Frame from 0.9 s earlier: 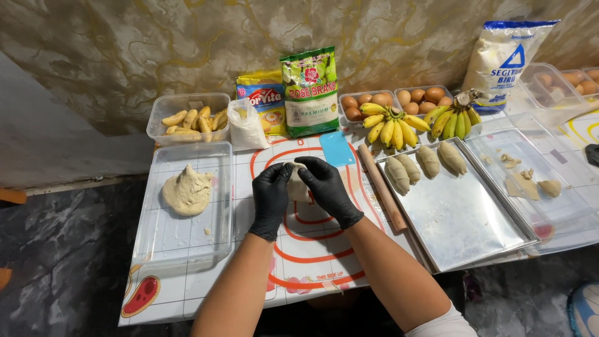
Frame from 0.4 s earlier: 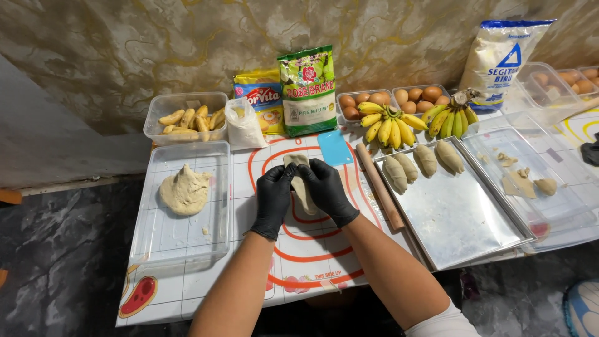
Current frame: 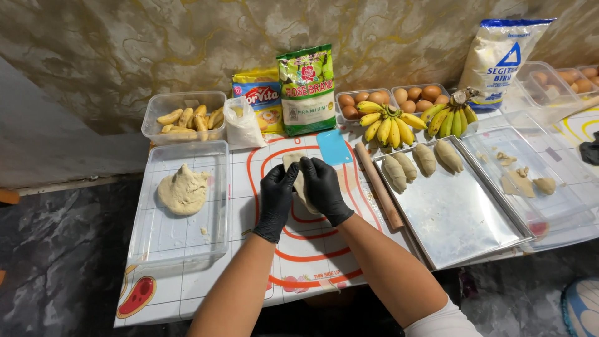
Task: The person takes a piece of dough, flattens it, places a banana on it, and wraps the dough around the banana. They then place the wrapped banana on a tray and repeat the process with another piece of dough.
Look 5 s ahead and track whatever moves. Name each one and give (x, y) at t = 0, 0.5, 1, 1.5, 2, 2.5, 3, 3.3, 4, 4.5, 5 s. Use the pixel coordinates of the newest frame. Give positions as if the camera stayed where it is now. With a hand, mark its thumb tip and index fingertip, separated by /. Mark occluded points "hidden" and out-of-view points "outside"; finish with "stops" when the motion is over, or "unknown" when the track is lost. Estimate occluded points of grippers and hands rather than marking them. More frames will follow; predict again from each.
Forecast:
small piece of pale dough: (299, 183) (291, 175) (286, 179) (280, 173) (296, 180) (297, 178) (303, 169) (311, 182) (315, 183) (294, 190) (299, 185)
left hand: (300, 162)/(301, 169) (288, 160)/(290, 159) (277, 160)/(274, 152) (265, 157)/(273, 151) (288, 162)/(299, 158) (295, 164)/(304, 162) (307, 169)/(304, 161) (312, 185)/(315, 174) (324, 183)/(318, 177) (280, 161)/(286, 175) (273, 161)/(273, 157)
right hand: (304, 159)/(301, 171) (295, 165)/(301, 178) (282, 182)/(286, 188) (289, 198)/(281, 180) (296, 176)/(299, 164) (296, 168)/(303, 159) (302, 159)/(306, 152) (309, 154)/(311, 167) (328, 145)/(323, 166) (290, 168)/(291, 174) (296, 183)/(298, 176)

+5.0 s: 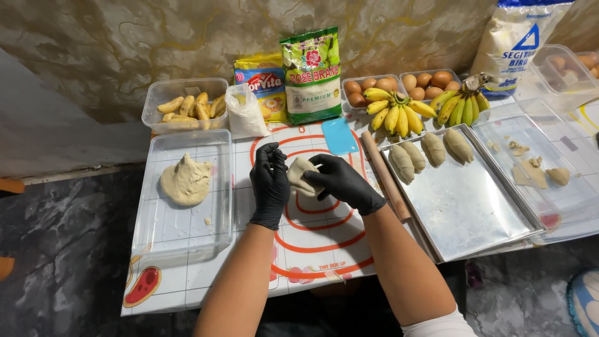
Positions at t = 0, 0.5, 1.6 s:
small piece of pale dough: (304, 176) (320, 194) hidden
left hand: (277, 152)/(277, 148) (330, 153)/(322, 143) (360, 192)/(345, 154)
right hand: (301, 174)/(303, 167) (356, 177)/(355, 173) (372, 182)/(368, 175)

